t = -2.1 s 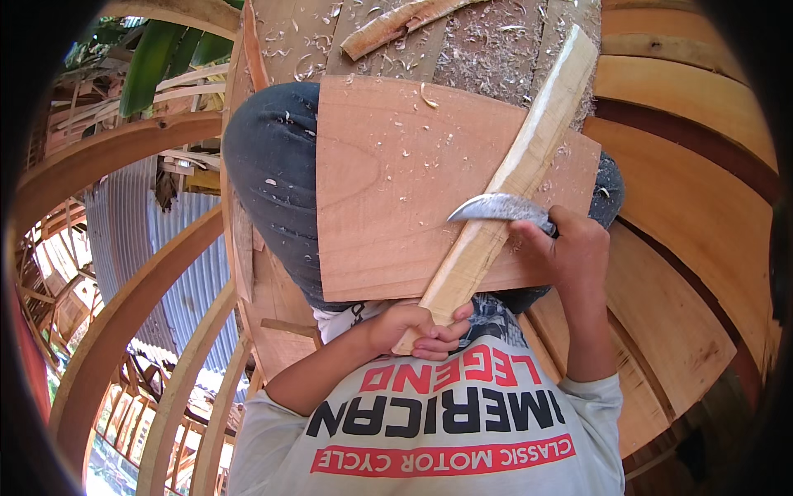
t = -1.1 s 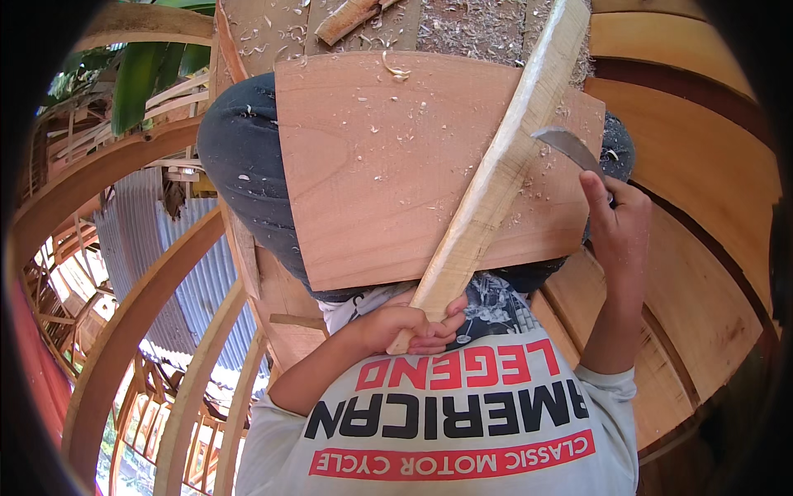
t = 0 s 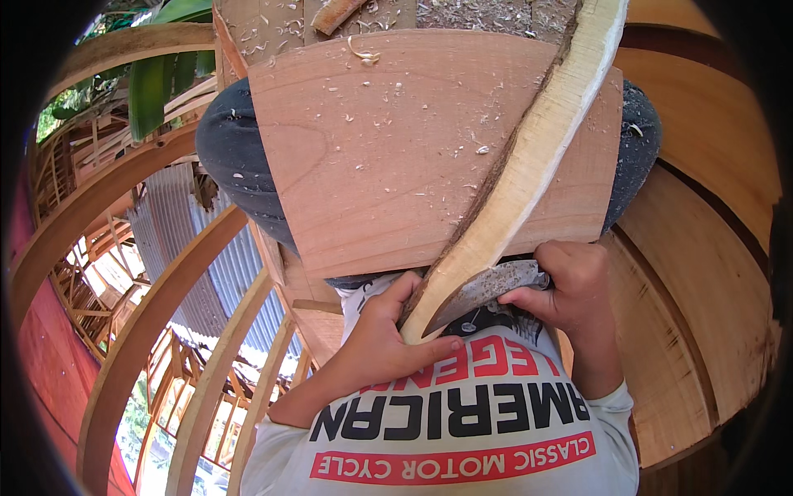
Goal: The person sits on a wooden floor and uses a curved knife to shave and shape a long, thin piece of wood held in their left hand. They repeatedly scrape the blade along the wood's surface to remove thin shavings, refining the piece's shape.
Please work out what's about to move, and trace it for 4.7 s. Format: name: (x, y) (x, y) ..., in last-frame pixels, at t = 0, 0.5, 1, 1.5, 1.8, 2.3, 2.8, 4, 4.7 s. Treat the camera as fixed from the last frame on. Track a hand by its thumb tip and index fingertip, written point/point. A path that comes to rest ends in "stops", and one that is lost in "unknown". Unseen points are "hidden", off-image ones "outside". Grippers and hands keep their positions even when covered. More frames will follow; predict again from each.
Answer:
long pale wooden stick: (527, 171) (529, 172) (526, 171) (524, 176) (518, 171) (553, 161) (536, 125) (597, 85) (565, 14)
curved knife: (506, 278) (603, 232) (505, 281) (528, 272) (495, 279) (574, 177) (581, 138) (614, 130) (626, 147)
left hand: (463, 344)/(439, 295) (461, 339)/(441, 294) (467, 336)/(447, 287) (459, 337)/(445, 293) (454, 337)/(450, 277) (469, 332)/(437, 290) (639, 405)/(711, 344) (573, 325)/(673, 246) (549, 249)/(531, 156)
right hand: (495, 301)/(551, 279) (576, 252)/(608, 249) (497, 297)/(554, 281) (523, 291)/(575, 284) (498, 282)/(556, 275) (537, 238)/(544, 200) (511, 178)/(530, 131) (522, 166)/(543, 135) (606, 222)/(567, 147)

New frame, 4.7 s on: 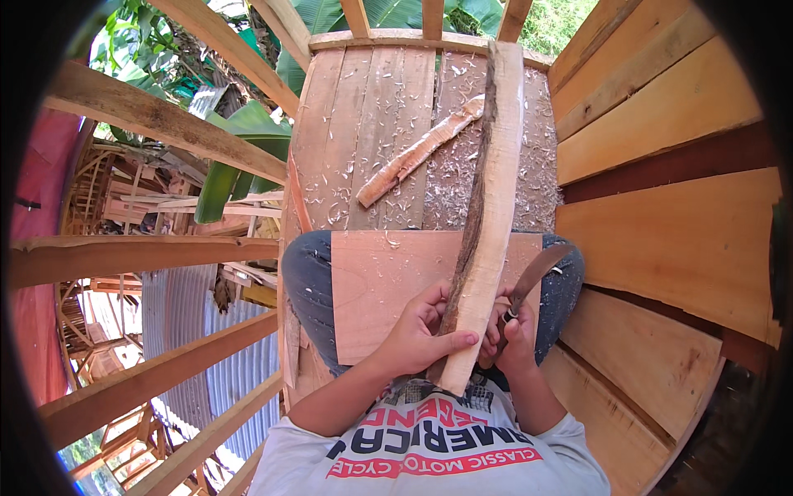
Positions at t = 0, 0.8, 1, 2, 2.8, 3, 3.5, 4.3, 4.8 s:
long pale wooden stick: (491, 217) (388, 235) (417, 271) (510, 276) (493, 209) (491, 210) (506, 224) (496, 231) (461, 204)
curved knife: (528, 281) (597, 285) (608, 280) (626, 199) (472, 301) (478, 289) (586, 211) (504, 263) (469, 290)
left hand: (476, 337)/(471, 295) (533, 302)/(524, 274) (514, 372)/(519, 338) (429, 384)/(431, 375) (451, 349)/(455, 328) (454, 352)/(457, 331) (450, 371)/(451, 351) (455, 364)/(458, 345) (429, 358)/(433, 341)
right hand: (512, 323)/(498, 290) (575, 294)/(552, 282) (594, 278)/(576, 269) (613, 192)/(595, 200) (493, 290)/(499, 288) (502, 279)/(509, 277) (557, 227)/(563, 242) (518, 256)/(526, 259) (493, 285)/(500, 286)

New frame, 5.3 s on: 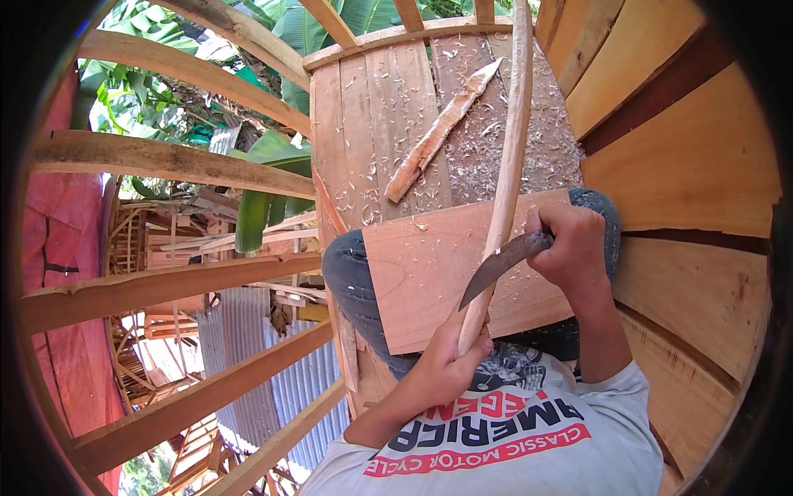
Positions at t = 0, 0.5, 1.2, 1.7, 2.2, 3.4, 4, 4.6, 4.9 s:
long pale wooden stick: (508, 184) (482, 177) (460, 188) (469, 182) (488, 192) (507, 187) (519, 203) (501, 201) (509, 203)
curved knife: (511, 254) (502, 217) (454, 214) (467, 235) (496, 202) (484, 261) (501, 232) (481, 264) (483, 265)
left hand: (487, 342)/(487, 318) (477, 337)/(477, 319) (451, 333)/(456, 314) (451, 341)/(455, 321) (461, 352)/(466, 332) (456, 347)/(459, 327) (455, 356)/(457, 337) (438, 353)/(440, 336) (445, 359)/(448, 339)
right hand: (533, 217)/(542, 225) (523, 183)/(533, 197) (489, 249)/(494, 241) (490, 246)/(518, 244) (513, 211)/(548, 217) (502, 256)/(546, 248) (516, 238)/(556, 241) (503, 254)/(545, 254) (507, 241)/(544, 242)

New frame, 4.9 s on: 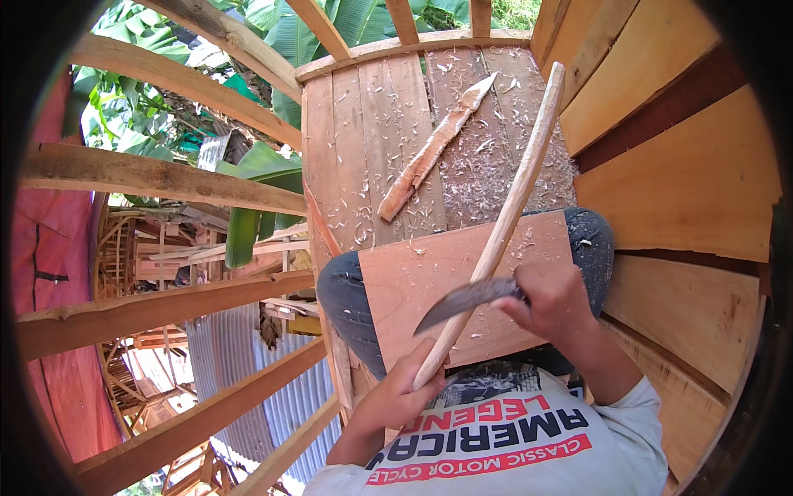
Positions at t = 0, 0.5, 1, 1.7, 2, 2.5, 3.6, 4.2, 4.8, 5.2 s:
long pale wooden stick: (506, 227) (503, 231) (497, 236) (501, 232) (502, 242) (512, 239) (483, 305) (484, 336) (495, 341) (500, 345)
curved knife: (481, 293) (519, 225) (522, 215) (490, 273) (509, 242) (510, 262) (546, 239) (518, 280) (525, 267) (500, 316)
left hand: (443, 382)/(446, 363) (446, 387)/(453, 367) (448, 387)/(454, 366) (444, 389)/(448, 372) (439, 392)/(442, 376) (442, 393)/(448, 374) (412, 425)/(422, 411) (413, 436)/(425, 425) stops
right hand: (506, 269)/(541, 268) (514, 257)/(546, 260) (517, 255)/(547, 257) (514, 258)/(546, 259) (526, 257)/(554, 256) (531, 255)/(558, 259) (547, 259)/(561, 268) (534, 286)/(563, 290) (523, 293)/(554, 297) (516, 308)/(548, 310)

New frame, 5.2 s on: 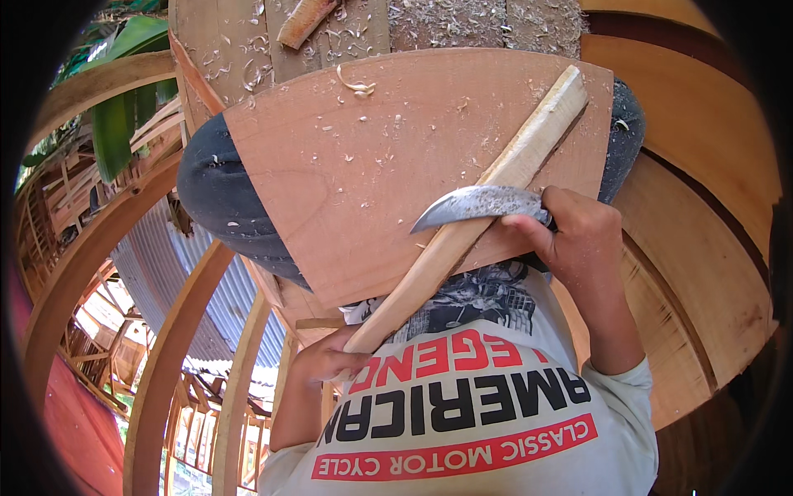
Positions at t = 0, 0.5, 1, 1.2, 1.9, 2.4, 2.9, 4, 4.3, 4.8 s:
long pale wooden stick: (468, 223) (478, 218) (471, 211) (471, 209) (464, 203) (477, 213) (490, 213) (494, 231) (495, 221) (500, 221)
curved knife: (493, 202) (565, 132) (493, 192) (561, 126) (522, 132) (613, 113) (480, 266) (546, 210) (500, 264) (546, 199)
left hand: (369, 360)/(383, 339) (374, 360)/(387, 334) (371, 361)/(383, 336) (371, 362)/(380, 335) (374, 361)/(382, 334) (374, 363)/(381, 337) (385, 363)/(391, 326) (404, 355)/(404, 330) (399, 354)/(403, 317) (403, 351)/(404, 319)
right hand: (525, 198)/(564, 207) (556, 169)/(585, 193) (537, 186)/(567, 192) (560, 165)/(588, 182) (564, 146)/(591, 153) (615, 146)/(616, 170) (497, 285)/(541, 276) (530, 248)/(577, 252) (511, 275)/(558, 275) (549, 221)/(589, 232)

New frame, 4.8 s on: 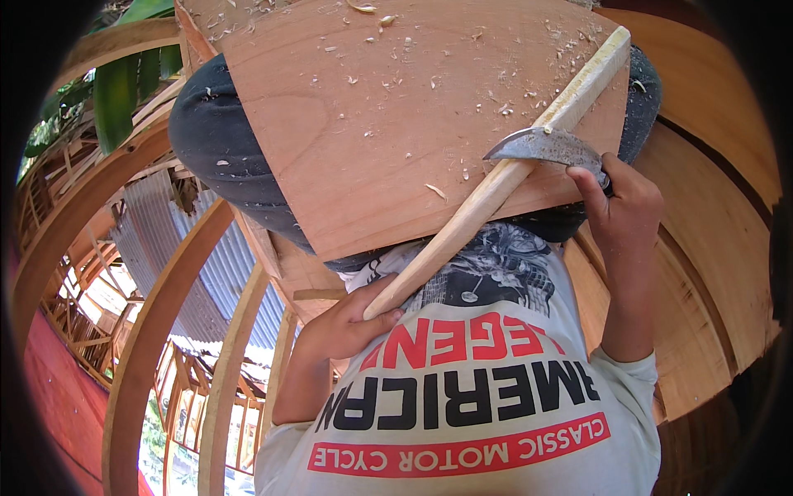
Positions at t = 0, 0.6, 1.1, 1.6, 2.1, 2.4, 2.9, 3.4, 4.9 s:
long pale wooden stick: (508, 176) (502, 175) (511, 173) (503, 164) (494, 167) (491, 170) (485, 159) (485, 159) (494, 158)
curved knife: (558, 148) (469, 216) (557, 136) (492, 201) (562, 157) (545, 174) (668, 122) (572, 150) (548, 189)
left hand: (401, 315)/(405, 282) (405, 315)/(408, 281) (410, 318)/(417, 280) (400, 325)/(409, 287) (394, 328)/(398, 308) (392, 337)/(395, 317) (390, 334)/(391, 317) (396, 323)/(392, 318) (398, 316)/(393, 315)
right hand: (562, 169)/(605, 187) (512, 209)/(552, 214) (565, 168)/(595, 187) (546, 187)/(578, 197) (587, 233)/(563, 215) (572, 251)/(546, 235) (642, 178)/(622, 172) (613, 194)/(590, 207) (591, 218)/(575, 238)

